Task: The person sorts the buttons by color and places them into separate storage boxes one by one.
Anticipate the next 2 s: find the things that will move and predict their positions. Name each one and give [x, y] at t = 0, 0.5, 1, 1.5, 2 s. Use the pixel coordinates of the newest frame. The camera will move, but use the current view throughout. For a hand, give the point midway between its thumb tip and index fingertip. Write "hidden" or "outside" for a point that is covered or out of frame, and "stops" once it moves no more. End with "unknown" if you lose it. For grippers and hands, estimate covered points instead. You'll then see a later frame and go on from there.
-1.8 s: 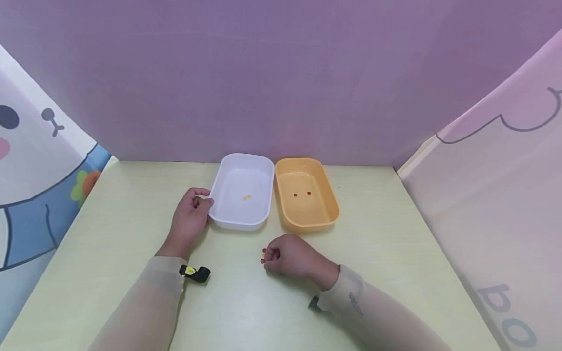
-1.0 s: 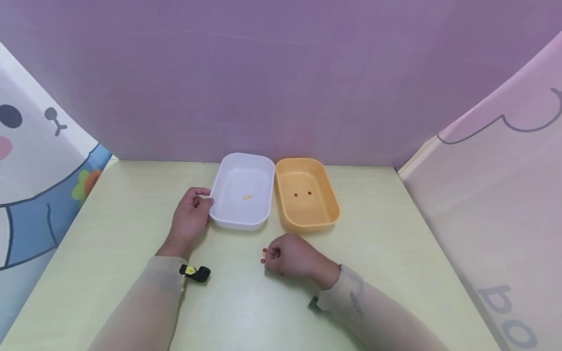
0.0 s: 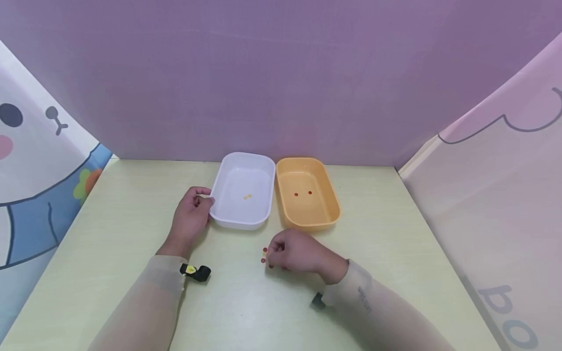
small yellow button: [268, 262] [270, 245] [270, 230] [272, 214] [273, 200]
right hand: [270, 262] [273, 244] [273, 229] [273, 214] [274, 199]

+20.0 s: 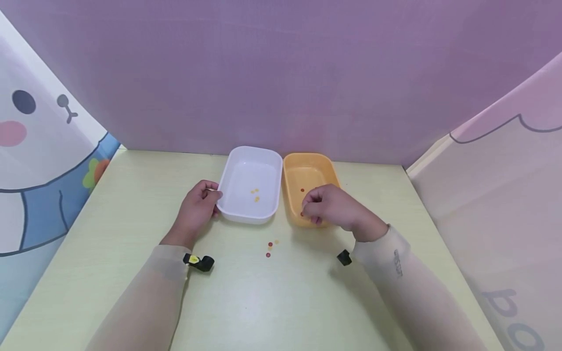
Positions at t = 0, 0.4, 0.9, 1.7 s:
small red button: [302, 214] [307, 203] [312, 191] [313, 180]
right hand: [305, 214] [311, 203] [315, 191] [314, 180]

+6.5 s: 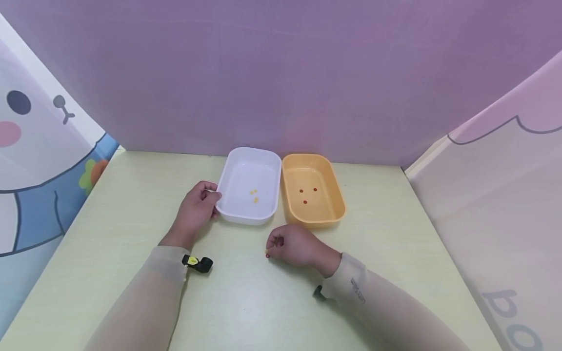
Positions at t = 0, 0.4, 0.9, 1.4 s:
small yellow button: [268, 252] [270, 251] [271, 245] [275, 227]
right hand: [268, 253] [271, 250] [274, 245] [275, 226]

